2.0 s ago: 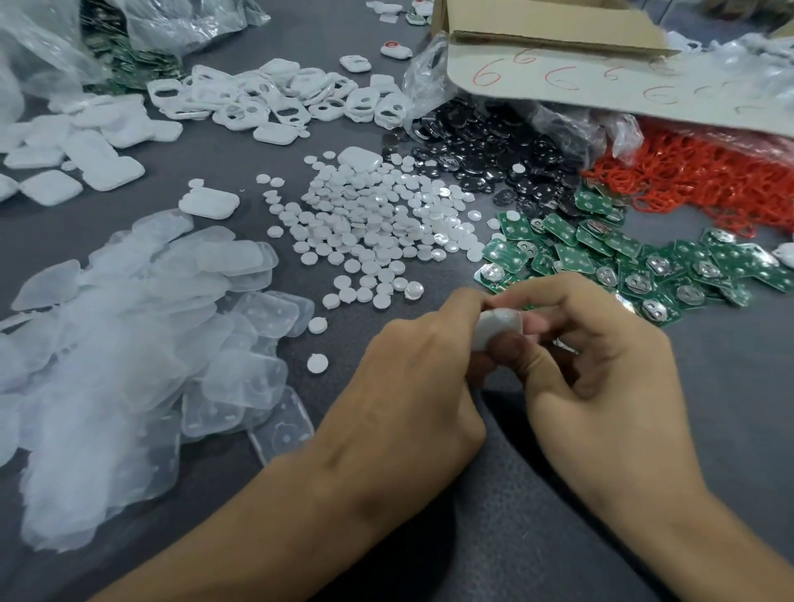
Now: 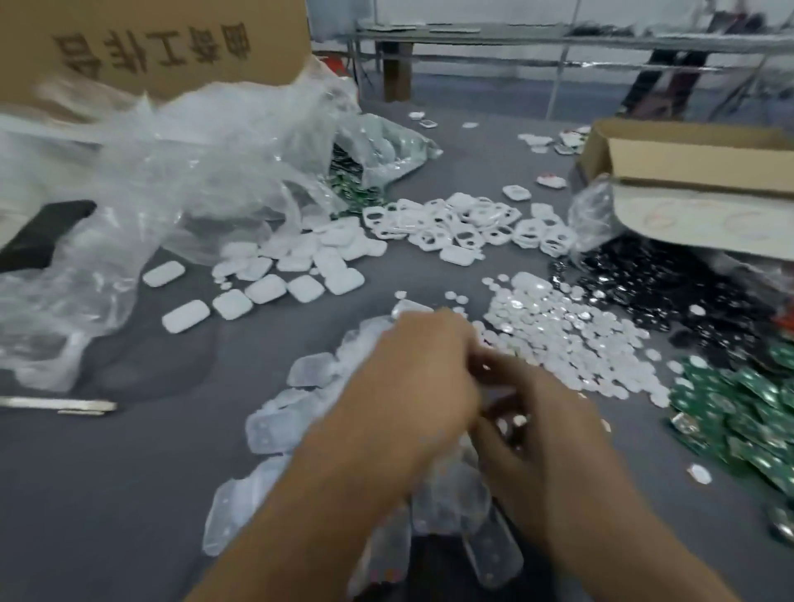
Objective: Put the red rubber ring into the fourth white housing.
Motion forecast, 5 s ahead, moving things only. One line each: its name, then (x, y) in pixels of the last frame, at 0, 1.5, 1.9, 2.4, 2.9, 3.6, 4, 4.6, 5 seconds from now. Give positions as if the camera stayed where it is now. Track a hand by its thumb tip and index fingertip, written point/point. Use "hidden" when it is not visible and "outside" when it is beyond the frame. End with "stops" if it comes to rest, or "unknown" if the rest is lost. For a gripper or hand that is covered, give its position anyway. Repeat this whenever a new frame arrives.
white housing with two holes: hidden (661, 418) outside outside stops
red rubber ring: hidden hidden hidden hidden hidden outside outside (711, 450) (694, 479)
left hand: (464, 371)/(470, 369) (644, 405)/(646, 388) outside outside outside outside outside (682, 449)/(693, 448) (683, 486)/(682, 467)
right hand: (471, 400)/(447, 354) (648, 438)/(668, 416) outside outside outside outside outside (712, 480)/(711, 440) (683, 494)/(679, 452)

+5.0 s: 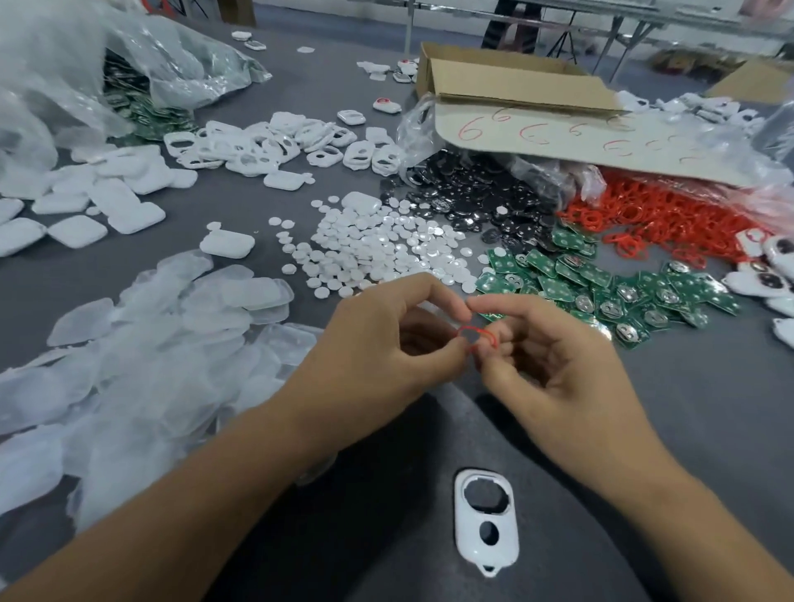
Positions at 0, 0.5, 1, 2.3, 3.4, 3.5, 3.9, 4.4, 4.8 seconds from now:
white housing with two holes: (486, 521) (486, 521) (486, 521) (487, 514) (488, 512) (488, 511) (487, 512) (507, 498) (506, 498)
red rubber ring: (478, 338) (481, 358) (481, 374) (481, 486) (482, 485) (480, 484) (484, 483) (518, 442) (531, 411)
left hand: (470, 345)/(467, 329) (476, 385)/(475, 332) (481, 405)/(466, 330) (483, 564)/(533, 395) (483, 566)/(516, 409) (483, 566)/(512, 410) (486, 568)/(501, 426) (511, 521)/(513, 447) (518, 405)/(522, 395)
right hand: (475, 354)/(465, 317) (480, 388)/(476, 342) (483, 399)/(477, 370) (476, 532)/(467, 487) (479, 530)/(475, 475) (483, 528)/(477, 474) (490, 536)/(467, 496) (528, 474)/(529, 418) (534, 424)/(540, 373)

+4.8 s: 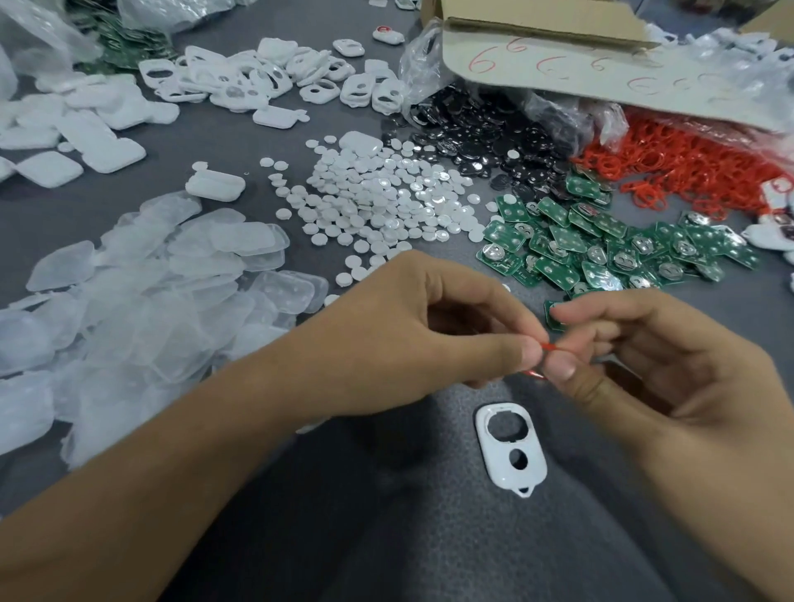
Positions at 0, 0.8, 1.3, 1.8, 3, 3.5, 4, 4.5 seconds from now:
red rubber ring: (543, 360) (572, 366) (577, 411) (518, 420) (518, 418) (515, 418) stops
left hand: (530, 354)/(534, 344) (563, 427)/(561, 373) (528, 523)/(549, 368) (533, 519)/(540, 364) (536, 513)/(532, 372) (535, 511)/(533, 374) (529, 514)/(534, 377) (531, 511)/(528, 368)
right hand: (547, 372)/(555, 320) (565, 403)/(567, 347) (566, 446)/(564, 413) (510, 465)/(497, 412) (525, 432)/(519, 415) (516, 433)/(521, 418) (528, 459)/(519, 419) (511, 440)/(519, 428)

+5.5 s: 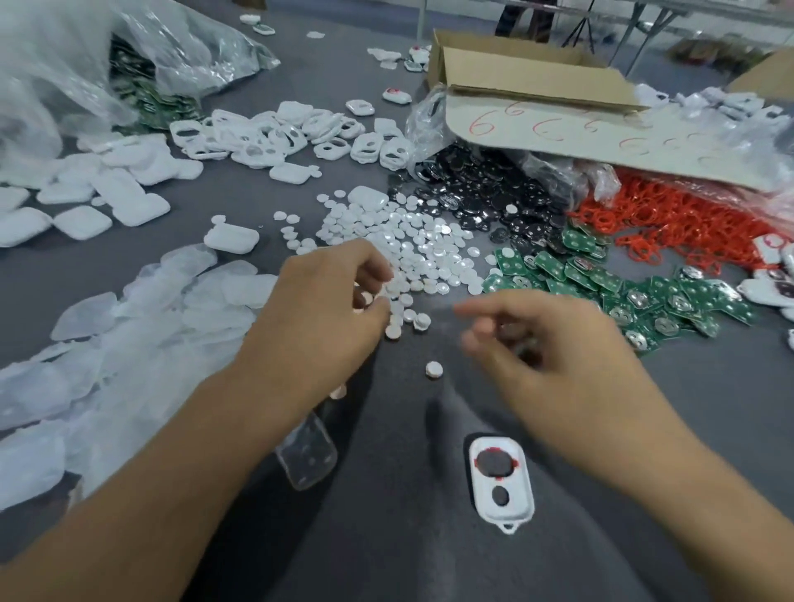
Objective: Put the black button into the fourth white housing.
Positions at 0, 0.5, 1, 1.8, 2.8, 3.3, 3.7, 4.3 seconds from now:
black button: hidden hidden hidden hidden (528, 229) (536, 368) (524, 369) (516, 375)
small white disc: (511, 209) (524, 195) (537, 182) hidden hidden hidden hidden hidden
left hand: (386, 298)/(397, 283) (482, 198)/(494, 201) (521, 187)/(528, 183) (467, 211)/(476, 210) (504, 242)/(520, 220) (514, 392)/(526, 354) (526, 402)/(523, 343) (552, 423)/(524, 364)
right hand: (464, 332)/(447, 315) (510, 213)/(505, 214) (537, 194)/(534, 180) (490, 234)/(482, 239) (540, 240)/(531, 214) (559, 400)/(536, 346) (553, 384)/(510, 338) (515, 407)/(517, 345)

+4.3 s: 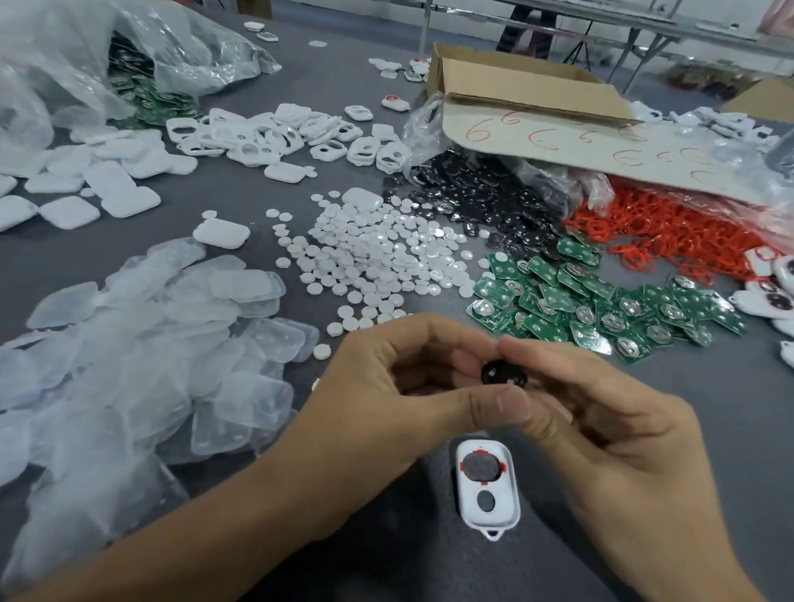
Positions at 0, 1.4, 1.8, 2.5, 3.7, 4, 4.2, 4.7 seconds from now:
white housing with two holes: (486, 488) (480, 457) (469, 455) (480, 452) (469, 426) (491, 422) (498, 434) (506, 454)
red rubber ring: (481, 465) (477, 441) (474, 440) (485, 435) (469, 409) (486, 406) (495, 417) hidden
black button: (504, 375) (512, 437) (514, 440) hidden (537, 415) (518, 414) (497, 419) (511, 433)
left hand: (539, 424)/(512, 363) (483, 509)/(509, 421) (480, 429)/(490, 415) (466, 435)/(482, 427) (478, 419)/(478, 395) (478, 438)/(487, 391) (479, 444)/(494, 400) (509, 450)/(520, 430)
right hand: (502, 409)/(505, 344) (520, 465)/(511, 446) (513, 441)/(511, 424) (487, 481)/(499, 417) (531, 446)/(529, 410) (510, 432)/(518, 401) (484, 435)/(492, 405) (502, 468)/(531, 416)

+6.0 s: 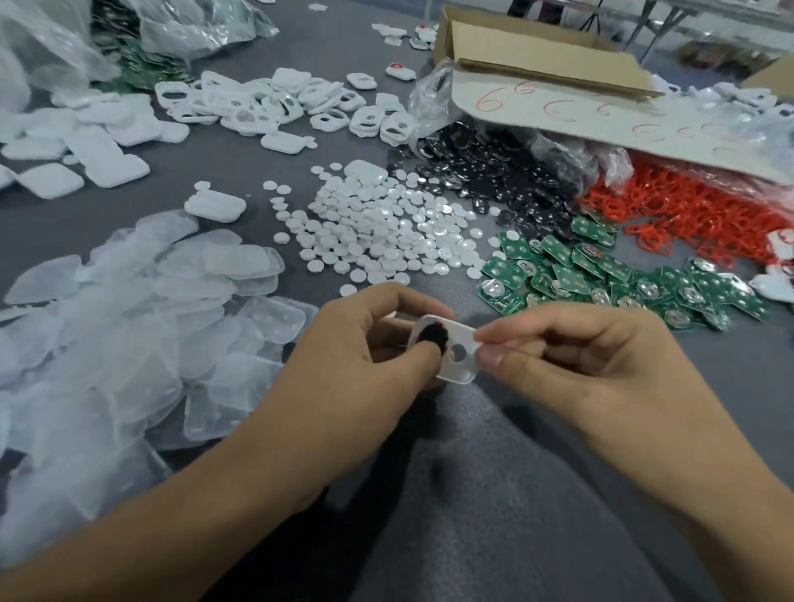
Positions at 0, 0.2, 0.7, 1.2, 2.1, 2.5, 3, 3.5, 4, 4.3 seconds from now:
white housing with two holes: (447, 348) (456, 353) (471, 373) (475, 377) (489, 376) (478, 341) (481, 379) (457, 357) (454, 365) (451, 395)
red rubber ring: hidden hidden hidden hidden hidden (460, 330) (471, 362) (457, 355) (445, 350) (454, 376)
black button: (433, 336) (442, 343) (459, 360) (461, 362) (472, 362) (460, 335) (468, 365) (448, 343) (442, 351) (451, 376)
small white button: hidden hidden hidden hidden hidden hidden hidden (465, 358) (486, 334) (497, 365)
left hand: (436, 343)/(458, 327) (448, 350)/(468, 333) (459, 368)/(491, 353) (462, 370)/(491, 353) (474, 379)/(501, 361) (474, 361)/(478, 333) (481, 375)/(507, 353) (449, 358)/(476, 330) (441, 354)/(463, 322) (452, 367)/(473, 351)
right hand: (478, 367)/(475, 345) (455, 369)/(483, 361) (479, 381)/(469, 352) (466, 378)/(453, 346) (491, 390)/(475, 359) (484, 351)/(475, 329) (487, 399)/(504, 356) (488, 360)/(473, 351) (495, 338)/(497, 339) (501, 358)/(502, 364)

